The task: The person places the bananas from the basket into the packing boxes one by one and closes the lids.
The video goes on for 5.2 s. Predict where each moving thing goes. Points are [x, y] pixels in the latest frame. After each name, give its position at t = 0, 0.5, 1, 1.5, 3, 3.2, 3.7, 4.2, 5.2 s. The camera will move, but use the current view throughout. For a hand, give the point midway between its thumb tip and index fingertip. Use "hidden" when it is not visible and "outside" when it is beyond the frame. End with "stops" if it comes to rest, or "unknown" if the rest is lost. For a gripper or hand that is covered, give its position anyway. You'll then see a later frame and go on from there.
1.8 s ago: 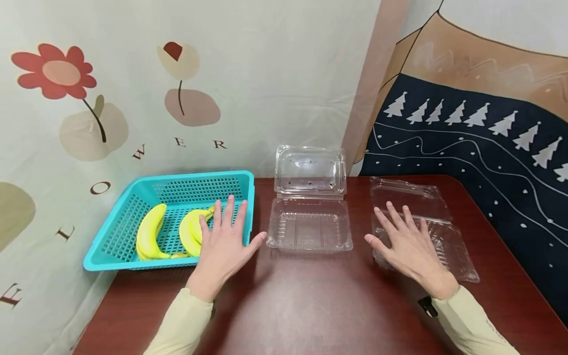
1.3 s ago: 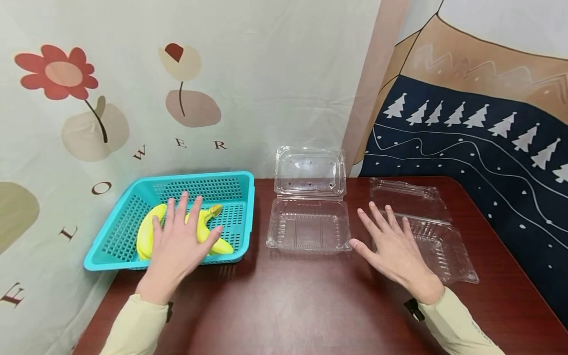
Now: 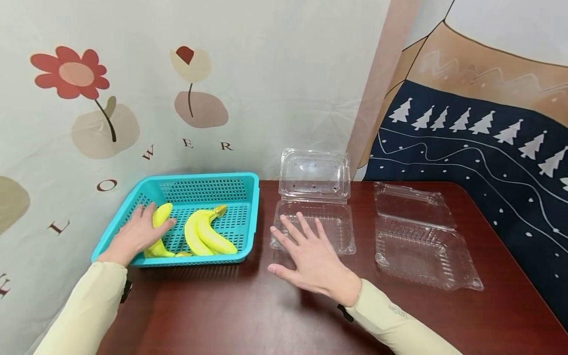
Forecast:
single yellow banana: [157, 231] [159, 228] [157, 222] [153, 204] [216, 188] [229, 186] [276, 194] [299, 197] [316, 205]
left hand: [153, 211] [154, 217] [148, 213] [144, 195] [213, 177] [227, 176] [272, 188] [297, 193] [313, 204]

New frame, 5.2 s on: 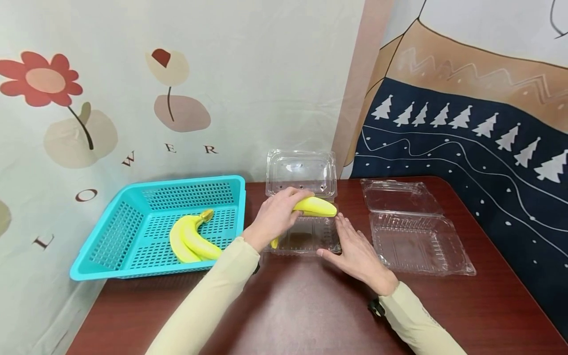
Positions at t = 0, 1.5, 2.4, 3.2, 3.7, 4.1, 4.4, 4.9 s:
single yellow banana: [302, 205] [305, 215] [306, 221] [300, 221] stops
left hand: [300, 204] [300, 214] [310, 217] [273, 193] [263, 188] [262, 183] [261, 182] [258, 180]
right hand: [321, 234] [322, 236] [324, 240] [320, 203] [323, 190] [326, 185] stops

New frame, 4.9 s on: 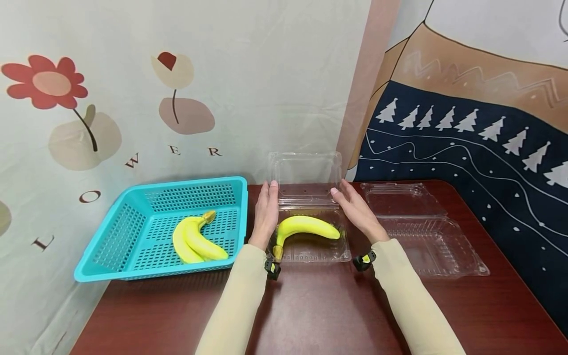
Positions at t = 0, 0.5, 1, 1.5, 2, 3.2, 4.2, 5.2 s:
clear plastic clamshell box: [306, 213] [307, 214] [307, 218] [308, 222] [308, 227] [308, 232] stops
left hand: [261, 182] [260, 184] [257, 189] [255, 196] [253, 204] [253, 221] [254, 231] [260, 244]
right hand: [331, 185] [335, 187] [339, 191] [342, 198] [347, 207] [346, 221] [343, 230] [341, 239]

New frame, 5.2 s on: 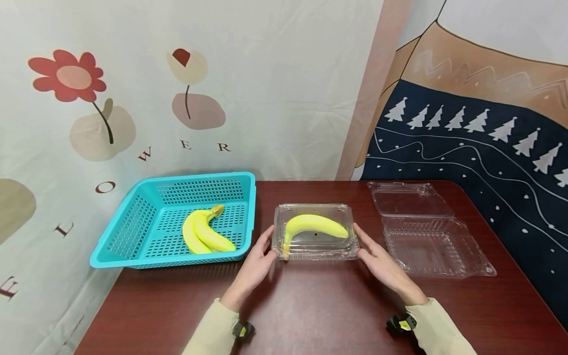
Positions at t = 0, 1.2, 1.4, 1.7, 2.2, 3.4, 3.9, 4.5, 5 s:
left hand: [267, 238] [267, 241] [267, 241] [267, 240] [267, 241] [268, 240] [283, 238] [287, 234] [288, 227]
right hand: [347, 236] [346, 240] [346, 240] [346, 240] [347, 240] [347, 236] [336, 237] [331, 234] [331, 224]

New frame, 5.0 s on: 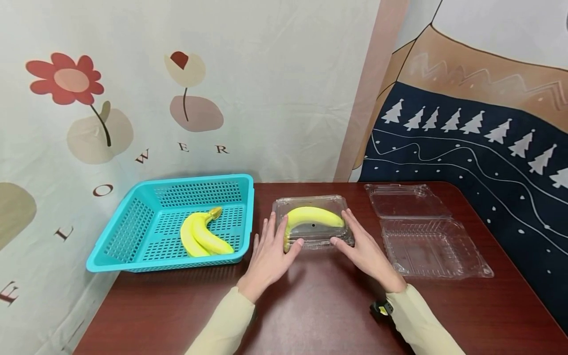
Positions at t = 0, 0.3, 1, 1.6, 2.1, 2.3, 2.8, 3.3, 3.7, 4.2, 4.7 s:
bunch of two yellow bananas: [198, 235] [198, 235] [198, 235] [198, 235] [198, 235] [198, 235] [198, 235] [201, 236] [207, 232] [206, 221] [206, 225]
left hand: [286, 228] [287, 224] [288, 221] [244, 204] [212, 205] [203, 206] [196, 212] [198, 219] [203, 215] [206, 211] [208, 217]
right hand: [329, 226] [329, 221] [329, 220] [322, 223] [299, 230] [286, 235] [254, 250] [238, 258] [235, 261] unknown

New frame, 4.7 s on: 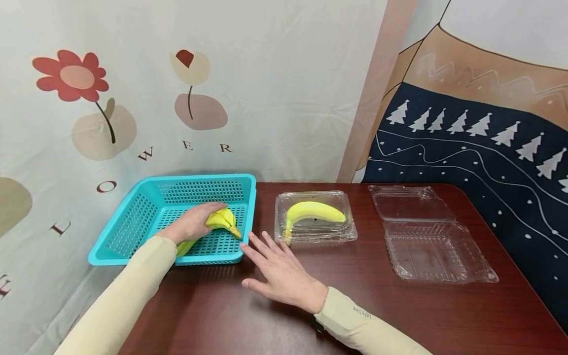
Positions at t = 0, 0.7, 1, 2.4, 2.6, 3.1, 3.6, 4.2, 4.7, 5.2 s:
bunch of two yellow bananas: [209, 224] [206, 223] [204, 223] [213, 197] [224, 195] [270, 196] [309, 202] [347, 217] [364, 219] [386, 220]
left hand: [210, 216] [202, 218] [201, 217] [198, 196] [209, 194] [251, 195] [298, 203] [338, 217] [356, 220] [379, 219]

